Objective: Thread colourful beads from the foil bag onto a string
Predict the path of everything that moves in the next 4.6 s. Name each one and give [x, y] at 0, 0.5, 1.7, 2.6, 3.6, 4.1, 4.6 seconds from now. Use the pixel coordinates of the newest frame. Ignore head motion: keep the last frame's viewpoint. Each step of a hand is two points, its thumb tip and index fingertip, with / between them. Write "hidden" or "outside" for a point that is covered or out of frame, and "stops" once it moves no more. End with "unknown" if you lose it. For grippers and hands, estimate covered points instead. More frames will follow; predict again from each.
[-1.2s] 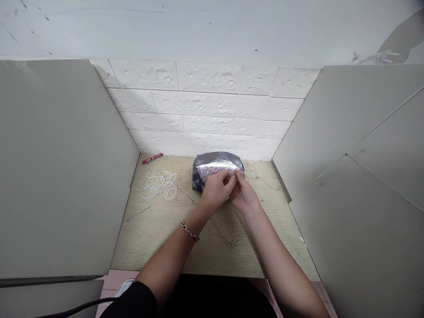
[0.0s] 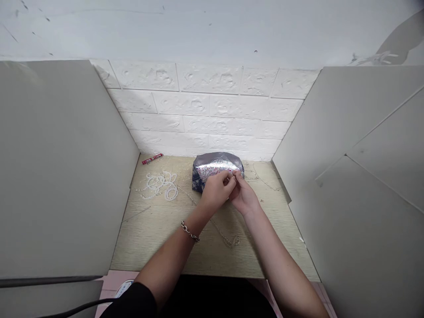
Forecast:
left hand: [235, 178]/[232, 185] [234, 178]/[231, 185] [234, 179]/[232, 186] [233, 174]/[232, 183] [228, 168]/[232, 176] [226, 169]/[224, 176] [225, 170]/[223, 176]
right hand: [236, 173]/[234, 173] [236, 172]/[233, 173] [236, 172]/[234, 173] [235, 174]/[233, 174] [232, 169]/[233, 179] [231, 183]/[230, 186] [233, 184]/[229, 187]

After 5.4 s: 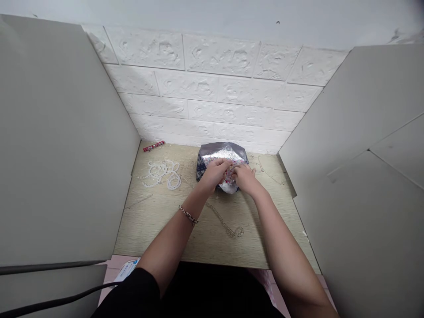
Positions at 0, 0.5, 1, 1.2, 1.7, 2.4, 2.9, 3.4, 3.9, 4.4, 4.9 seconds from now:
left hand: [233, 160]/[231, 168] [233, 161]/[231, 168] [234, 161]/[231, 169] [234, 161]/[232, 168] [233, 162]/[234, 166] [232, 164]/[233, 168] [237, 161]/[237, 168] [240, 164]/[239, 170] stops
right hand: [234, 174]/[232, 177] [236, 175]/[233, 177] [234, 177]/[231, 178] [233, 174]/[231, 174] [238, 167]/[236, 165] [238, 169]/[235, 168] [244, 160]/[243, 161] stops

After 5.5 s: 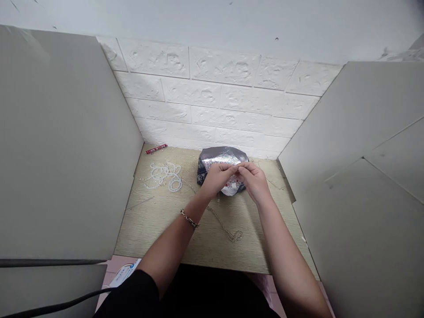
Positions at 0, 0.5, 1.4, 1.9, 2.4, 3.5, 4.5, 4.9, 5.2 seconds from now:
left hand: [241, 166]/[243, 173] [241, 168]/[236, 179] [238, 169]/[233, 175] [243, 167]/[239, 178] [242, 165]/[243, 168] [240, 166]/[243, 169] [241, 167]/[243, 168] [239, 164]/[239, 171] [239, 164]/[236, 175]
right hand: [239, 168]/[238, 168] [240, 168]/[239, 170] [243, 165]/[241, 167] [249, 163]/[246, 165] [245, 165]/[243, 163] [242, 167]/[243, 163] [241, 167]/[240, 163] [239, 168]/[236, 163] [240, 167]/[236, 163]

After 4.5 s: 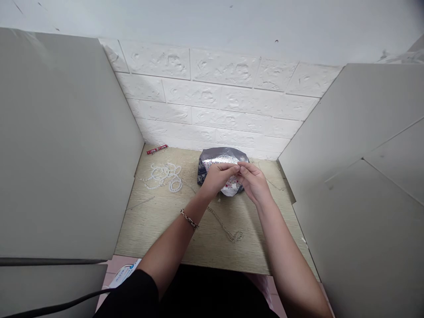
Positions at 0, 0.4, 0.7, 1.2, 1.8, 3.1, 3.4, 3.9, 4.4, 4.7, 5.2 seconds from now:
thin beaded string: [219, 221] [219, 221] [220, 221] [219, 221] [221, 221] [230, 202] [222, 208] [218, 206] stops
left hand: [241, 168]/[243, 169] [239, 165]/[239, 172] [239, 165]/[237, 175] [241, 166]/[236, 176] [245, 173]/[252, 177] [234, 170]/[253, 178] [211, 149]/[242, 163] [229, 158]/[230, 168] [217, 153]/[216, 162] [223, 157]/[222, 165] [220, 156]/[218, 165]
right hand: [241, 168]/[240, 164] [240, 168]/[236, 164] [240, 167]/[237, 164] [242, 166]/[237, 169] [255, 144]/[246, 148] outside/[285, 42] [235, 134]/[230, 141] [233, 154]/[229, 159] [219, 174]/[219, 165] [213, 177]/[208, 166] [214, 179]/[207, 169]

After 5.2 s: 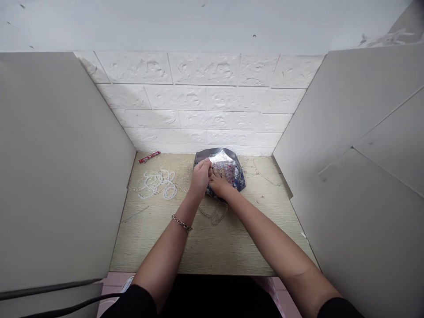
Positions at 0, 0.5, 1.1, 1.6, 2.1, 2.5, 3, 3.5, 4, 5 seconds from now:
left hand: [210, 160]/[210, 168] [208, 158]/[209, 167] [202, 156]/[204, 162] [206, 157]/[208, 164] [207, 158]/[209, 165] [207, 158]/[209, 165] [208, 158]/[210, 167] [209, 159]/[210, 167] [207, 158]/[208, 166] [197, 156]/[197, 161]

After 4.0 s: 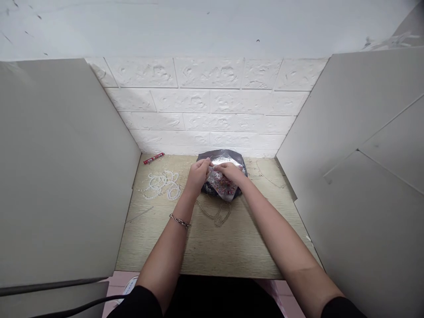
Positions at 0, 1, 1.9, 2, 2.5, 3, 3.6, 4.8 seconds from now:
left hand: [211, 159]/[212, 167] [201, 157]/[201, 162] [205, 156]/[207, 162] stops
right hand: [216, 168]/[216, 173] [225, 174]/[222, 173] [221, 175]/[221, 177] [222, 175]/[221, 177] [223, 160]/[223, 165] [219, 174]/[221, 176] [219, 161]/[221, 166] [223, 175]/[223, 179]

